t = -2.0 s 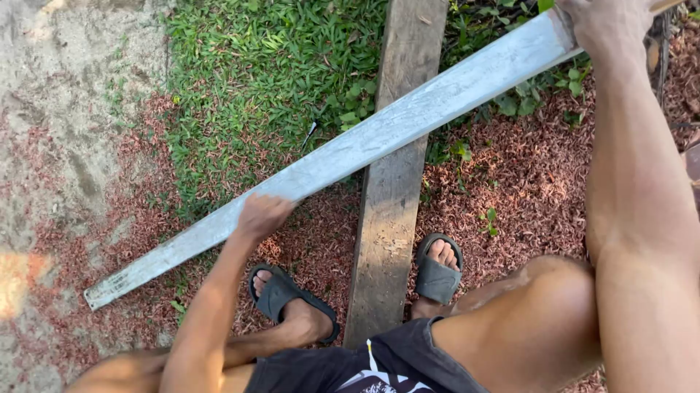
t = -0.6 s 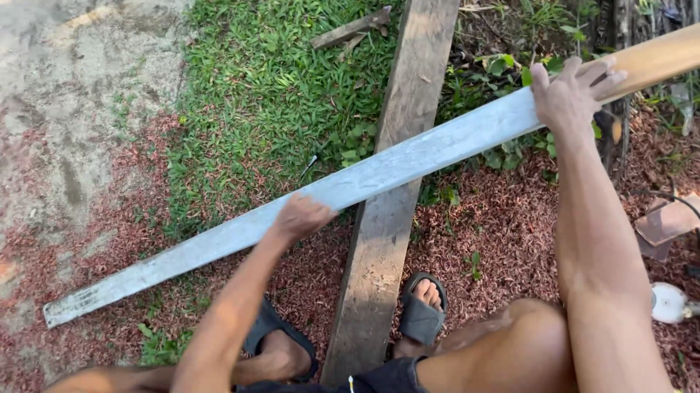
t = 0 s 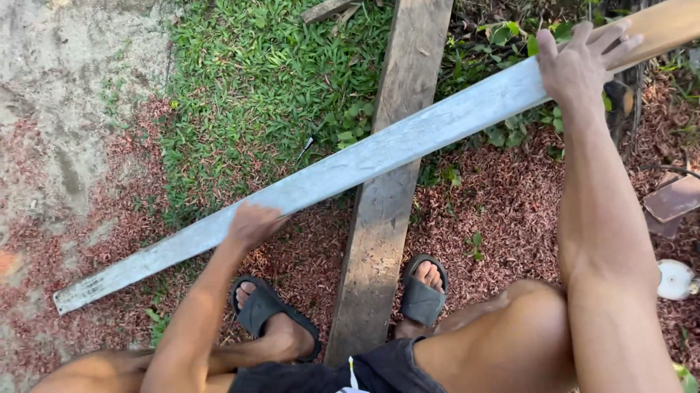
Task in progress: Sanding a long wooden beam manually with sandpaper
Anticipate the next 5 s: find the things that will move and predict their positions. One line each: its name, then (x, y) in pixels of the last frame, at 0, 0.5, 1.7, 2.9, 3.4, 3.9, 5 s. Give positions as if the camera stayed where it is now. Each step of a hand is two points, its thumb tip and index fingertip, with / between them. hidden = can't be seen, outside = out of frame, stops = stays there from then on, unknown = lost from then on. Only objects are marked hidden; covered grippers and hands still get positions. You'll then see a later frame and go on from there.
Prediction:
left hand: (293, 217)/(277, 218) (400, 151)/(388, 170) (369, 179)/(363, 178) (432, 159)/(424, 164) (340, 196)/(317, 197) (399, 168)/(375, 166) (379, 173)/(365, 175)

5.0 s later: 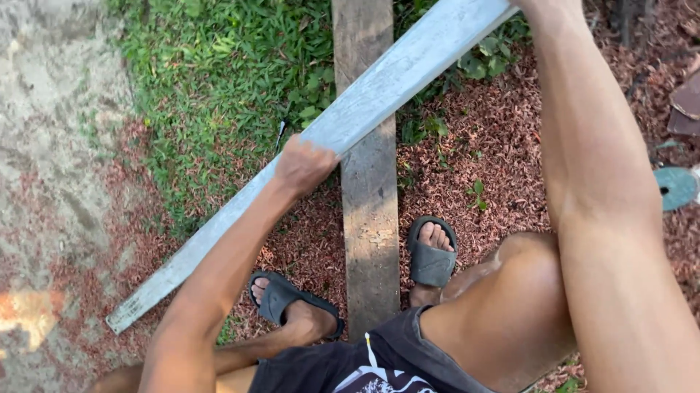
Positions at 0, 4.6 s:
left hand: (338, 156)/(324, 161) (417, 102)/(409, 68)

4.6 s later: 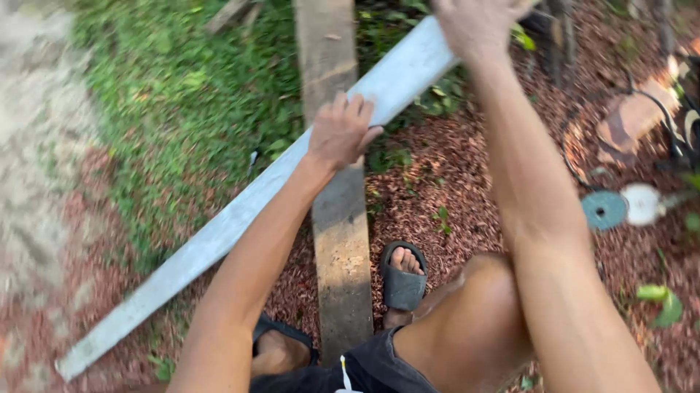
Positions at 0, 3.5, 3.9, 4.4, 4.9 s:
left hand: (377, 133)/(368, 104) (290, 165)/(276, 187) (198, 227)/(200, 256) (297, 152)/(290, 177) (165, 245)/(183, 273)

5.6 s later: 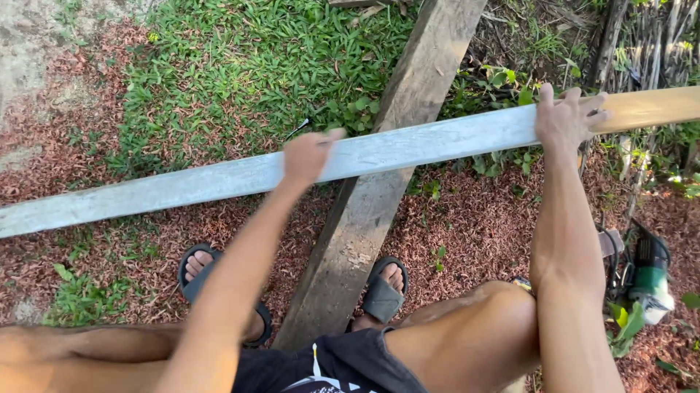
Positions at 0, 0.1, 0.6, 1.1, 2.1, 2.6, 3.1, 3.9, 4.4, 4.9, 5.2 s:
left hand: (344, 130)/(326, 157) (269, 142)/(263, 168) (375, 154)/(355, 148) (226, 157)/(218, 175) (193, 172)/(199, 172) (407, 156)/(395, 135) (172, 169)/(163, 182) (195, 169)/(186, 192) (368, 165)/(368, 146) (169, 201)/(164, 191) (287, 200)/(250, 173)
right hand: (549, 86)/(560, 100) (544, 89)/(563, 99) (458, 151)/(541, 107) (452, 147)/(517, 99) (473, 135)/(530, 98) (471, 134)/(527, 98) (468, 137)/(528, 98) (470, 128)/(522, 104) (471, 126)/(528, 102) (472, 125)/(527, 105) (466, 129)/(521, 105)

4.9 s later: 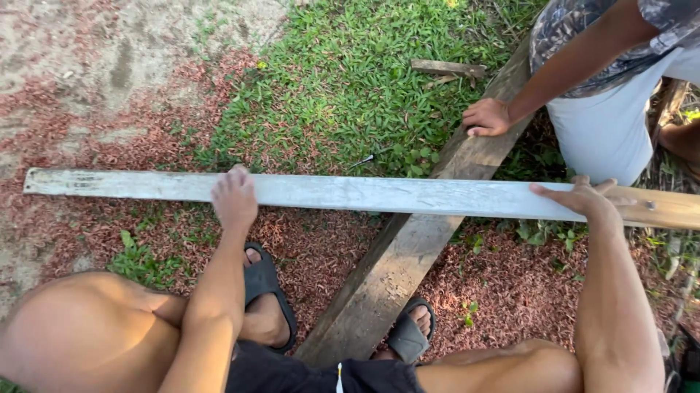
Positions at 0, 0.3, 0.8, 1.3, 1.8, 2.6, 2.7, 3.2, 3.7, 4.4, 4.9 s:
left hand: (249, 189)/(247, 180) (359, 208)/(333, 179) (332, 205)/(341, 190) (378, 207)/(362, 184) (377, 191)/(367, 172) (389, 182)/(379, 155) (419, 187)/(409, 159) (338, 193)/(326, 163) (430, 190)/(413, 160) (299, 143)/(285, 144) (231, 98)/(214, 100)
right hand: (531, 183)/(583, 178) (526, 185)/(578, 176) (531, 187)/(571, 179) (527, 182)/(575, 177) (390, 133)/(387, 133) (388, 158)/(389, 142) (417, 164)/(421, 147) (328, 167)/(329, 152) (431, 160)/(430, 150) (325, 218)/(331, 190) (456, 197)/(471, 166)

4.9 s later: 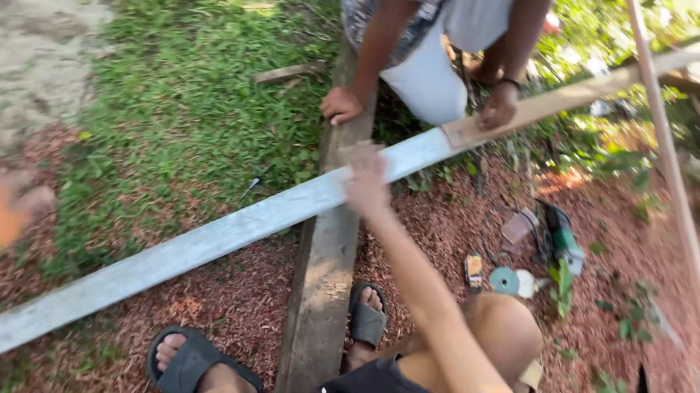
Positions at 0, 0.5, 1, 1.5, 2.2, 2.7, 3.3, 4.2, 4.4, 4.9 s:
left hand: (59, 186)/(36, 197) (144, 217)/(129, 193) (127, 254)/(119, 234) (120, 261)/(110, 242) (150, 248)/(139, 228) (106, 271)/(91, 255) (131, 247)/(118, 227) (128, 248)/(119, 228) (103, 281)/(83, 259) (125, 250)/(113, 230)
right hand: (343, 182)/(342, 151) (282, 204)/(261, 187) (276, 208)/(256, 182) (331, 165)/(331, 153) (258, 237)/(234, 227) (345, 159)/(354, 137) (306, 170)/(303, 156) (334, 162)/(338, 143) (407, 134)/(434, 117) (294, 191)/(283, 200)

